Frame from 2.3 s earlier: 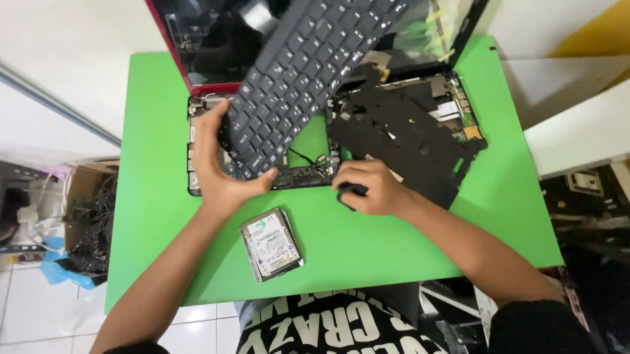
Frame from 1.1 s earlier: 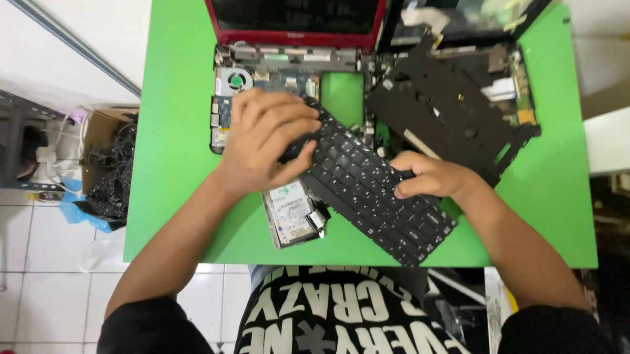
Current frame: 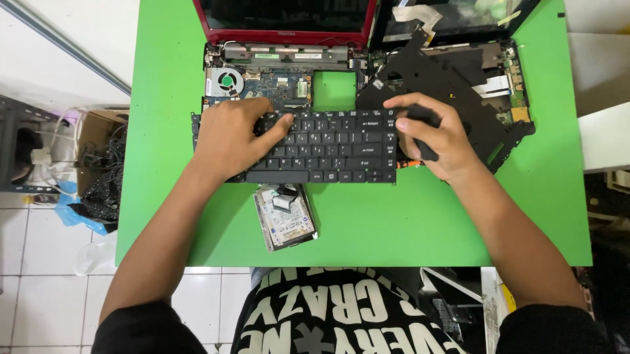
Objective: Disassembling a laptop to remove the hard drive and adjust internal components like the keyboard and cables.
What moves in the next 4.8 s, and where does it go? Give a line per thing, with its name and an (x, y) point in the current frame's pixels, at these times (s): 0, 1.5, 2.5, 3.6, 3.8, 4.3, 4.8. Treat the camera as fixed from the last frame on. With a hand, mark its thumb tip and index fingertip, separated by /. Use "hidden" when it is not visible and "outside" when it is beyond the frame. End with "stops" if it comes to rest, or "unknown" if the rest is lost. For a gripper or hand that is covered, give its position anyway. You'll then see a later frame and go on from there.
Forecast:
black laptop keyboard: (295, 147) (278, 168) (280, 174) (277, 174) stops
black-handled screwdriver: (423, 130) (401, 150) (426, 123) (380, 150) (383, 147) (381, 139) (368, 154)
black keyboard backing plate: (443, 100) (443, 100) (443, 100) (443, 100) (443, 100) (446, 108) (447, 113)
left hand: (291, 119)/(266, 129) (343, 172)/(344, 139) (337, 202)/(339, 140) (335, 195)/(342, 143) (334, 195)/(342, 143) (333, 194)/(341, 145) (329, 198)/(340, 148)
right hand: (399, 125)/(391, 105) (377, 145)/(371, 136) (403, 139)/(383, 111) (366, 146)/(360, 137) (368, 139)/(362, 132) (371, 132)/(364, 124) (367, 153)/(359, 146)

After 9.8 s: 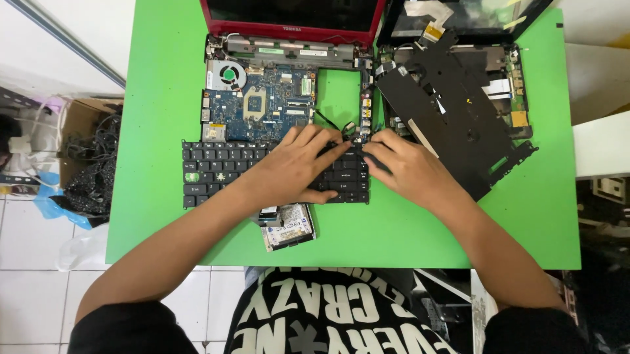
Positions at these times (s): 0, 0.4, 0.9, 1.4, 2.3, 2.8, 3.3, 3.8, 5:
black-handled screwdriver: (377, 162) (378, 162) (378, 172) (376, 171) (378, 166) (378, 164) (374, 167) (376, 166) (376, 182)
right hand: (367, 161)/(367, 151) (367, 160)/(368, 155) (363, 171)/(368, 167) (362, 169)/(364, 164) (368, 162)/(362, 154) (367, 162)/(367, 156) (365, 170)/(361, 159) (364, 169)/(367, 162) (364, 185)/(363, 180)

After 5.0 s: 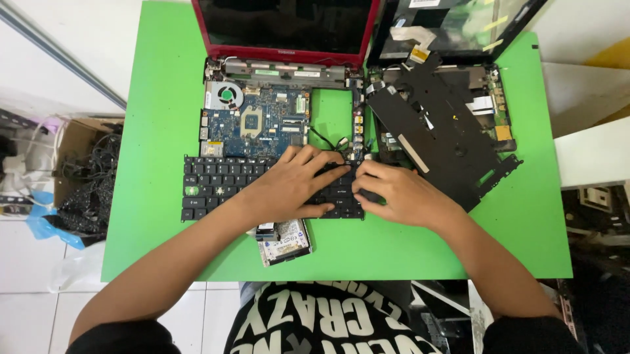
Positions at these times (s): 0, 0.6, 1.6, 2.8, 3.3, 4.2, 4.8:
black-handled screwdriver: (370, 195) (367, 184) (367, 190) (365, 191) (358, 207) (368, 201) (362, 209)
right hand: (359, 198)/(358, 193) (359, 187)/(359, 180) (357, 190)/(361, 182) (357, 196)/(354, 184) (355, 214)/(350, 208) (358, 211)/(356, 202) (357, 213)/(355, 205)

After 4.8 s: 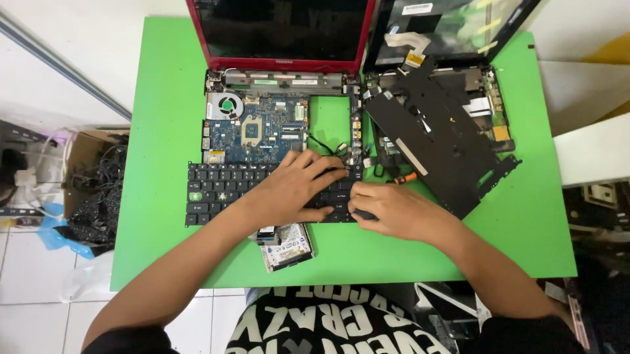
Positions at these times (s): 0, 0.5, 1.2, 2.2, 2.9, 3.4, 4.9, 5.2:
black-handled screwdriver: (363, 213) (363, 210) (366, 184) (371, 182) (369, 177) (374, 193) (353, 184) (360, 183)
left hand: (331, 210)/(343, 176) (331, 211)/(342, 179) (334, 211)/(341, 179) (333, 211)/(341, 180) (332, 212)/(341, 180) (331, 215)/(340, 184) (330, 216)/(339, 155) (330, 216)/(335, 167)
right hand: (358, 218)/(357, 209) (356, 213)/(352, 204) (354, 182)/(359, 179) (361, 182)/(360, 174) (360, 174)/(360, 170) (370, 204)/(361, 188) (349, 183)/(341, 173) (354, 182)/(346, 173)

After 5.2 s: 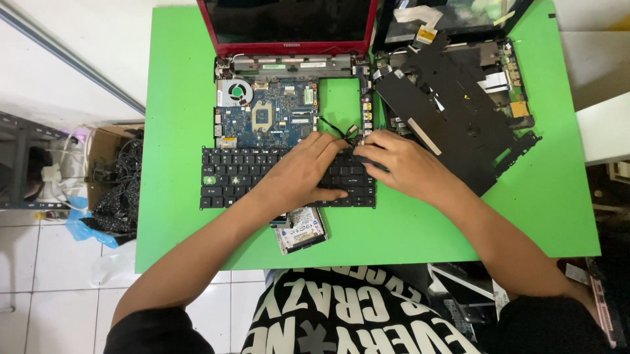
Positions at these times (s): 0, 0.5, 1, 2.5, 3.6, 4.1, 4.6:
black-handled screwdriver: (372, 163) (358, 156) (360, 156) (358, 192) (371, 190) (382, 176) (389, 159)
left hand: (342, 197)/(346, 147) (344, 198)/(351, 140) (343, 195)/(347, 144) (342, 198)/(348, 143) (330, 211)/(333, 166) (330, 213)/(343, 153) (334, 200)/(339, 146)
right hand: (366, 162)/(358, 153) (350, 154)/(351, 146) (354, 160)/(349, 154) (352, 194)/(350, 188) (362, 194)/(361, 188) (369, 181)/(367, 169) (375, 152)/(374, 143)

